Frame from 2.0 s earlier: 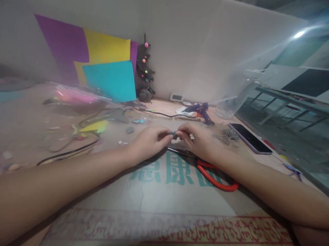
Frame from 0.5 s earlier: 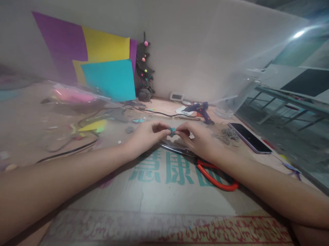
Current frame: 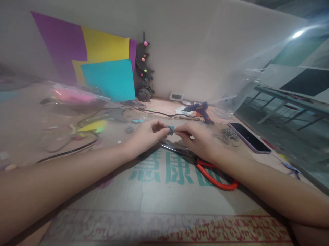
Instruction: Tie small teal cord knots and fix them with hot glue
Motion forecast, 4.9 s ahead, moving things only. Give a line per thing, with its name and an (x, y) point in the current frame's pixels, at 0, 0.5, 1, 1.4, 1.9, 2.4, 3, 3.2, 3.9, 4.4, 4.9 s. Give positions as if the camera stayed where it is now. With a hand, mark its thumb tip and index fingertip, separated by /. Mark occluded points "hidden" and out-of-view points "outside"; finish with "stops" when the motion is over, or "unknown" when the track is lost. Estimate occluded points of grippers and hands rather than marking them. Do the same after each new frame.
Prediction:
left hand: (171, 130)/(167, 132) (173, 133)/(171, 135) (173, 133)/(171, 134) (175, 133)/(173, 135) (172, 131)/(171, 135) (172, 130)/(172, 133) (173, 131)/(171, 135) (171, 131)/(171, 135) (173, 132)/(172, 135) (170, 128)/(169, 132) (172, 130)/(170, 132)
right hand: (177, 132)/(176, 133) (178, 132)/(179, 135) (178, 130)/(179, 131) (176, 132)/(178, 133) (179, 130)/(177, 131) (174, 129)/(173, 126) (173, 131)/(176, 132) (175, 129)/(176, 133) (175, 129)/(177, 133) (181, 122)/(176, 122) (174, 131)/(175, 132)

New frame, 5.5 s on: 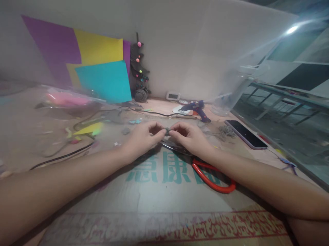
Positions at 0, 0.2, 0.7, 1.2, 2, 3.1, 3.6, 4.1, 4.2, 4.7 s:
small teal flower-shaped knot: (167, 131) (167, 128) (167, 127) (166, 126) stops
left hand: (166, 131)/(166, 134) (169, 131)/(169, 128) (165, 129)/(162, 133) stops
right hand: (170, 132)/(170, 133) (172, 129)/(172, 131) (178, 119)/(173, 124) (178, 122)/(179, 120) (175, 128)/(172, 123) (178, 126)/(173, 122) (179, 123)/(175, 119) (172, 126)/(169, 127) (172, 127)/(169, 129) (177, 123)/(174, 120)

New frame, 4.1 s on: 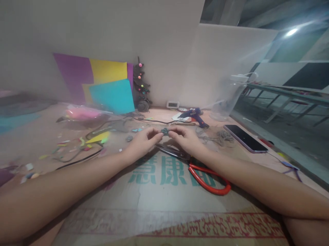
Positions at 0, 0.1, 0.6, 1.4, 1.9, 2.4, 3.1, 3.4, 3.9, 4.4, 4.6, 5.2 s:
right hand: (169, 132)/(167, 133) (169, 133)/(167, 135) (174, 130)/(171, 127) (173, 130)/(170, 128) (168, 136)/(169, 136) (171, 130)/(171, 133) (169, 133)/(168, 136) stops

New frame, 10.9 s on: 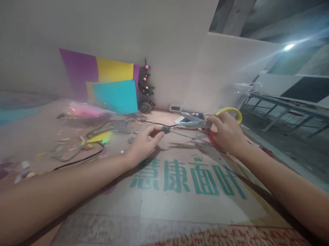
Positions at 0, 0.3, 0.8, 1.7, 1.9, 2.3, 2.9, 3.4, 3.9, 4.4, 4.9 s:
small teal flower-shaped knot: (166, 130) (166, 130) (167, 133) (170, 139) (170, 139) (170, 141) (170, 142) (171, 140) (169, 140) stops
red and yellow handled scissors: (205, 128) (207, 129) (204, 134) (202, 136) (202, 137) stops
thin grey cord: (183, 135) (183, 136) (183, 140) (184, 143) (185, 144) stops
left hand: (163, 133)/(163, 135) (163, 134)/(163, 136) (165, 136)/(162, 140) (168, 143)/(166, 146) stops

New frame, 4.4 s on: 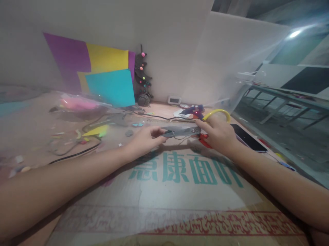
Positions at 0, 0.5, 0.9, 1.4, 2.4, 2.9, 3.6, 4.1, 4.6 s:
red and yellow handled scissors: (199, 131) (199, 130) (199, 130) (198, 131) (192, 133) (189, 133) stops
dark blue hot glue gun: (194, 111) (194, 111) (194, 111) (194, 111) (194, 111) (194, 111) (200, 101) (196, 127) (193, 133)
thin grey cord: (184, 138) (184, 138) (184, 138) (184, 139) (178, 150) stops
left hand: (167, 138)/(166, 138) (166, 137)/(165, 138) (165, 137)/(166, 138) (167, 137)/(166, 138) (168, 133)/(163, 138) (166, 131)/(162, 138) (167, 131)/(162, 138) (163, 130)/(159, 136) (163, 131)/(158, 136)
right hand: (202, 128)/(197, 124) (195, 133)/(196, 123) (195, 132)/(196, 122) (201, 130)/(195, 124) (193, 136)/(190, 128) (198, 118)/(202, 113) (195, 109)/(196, 111) (190, 130)/(191, 131) (187, 137)/(191, 140)

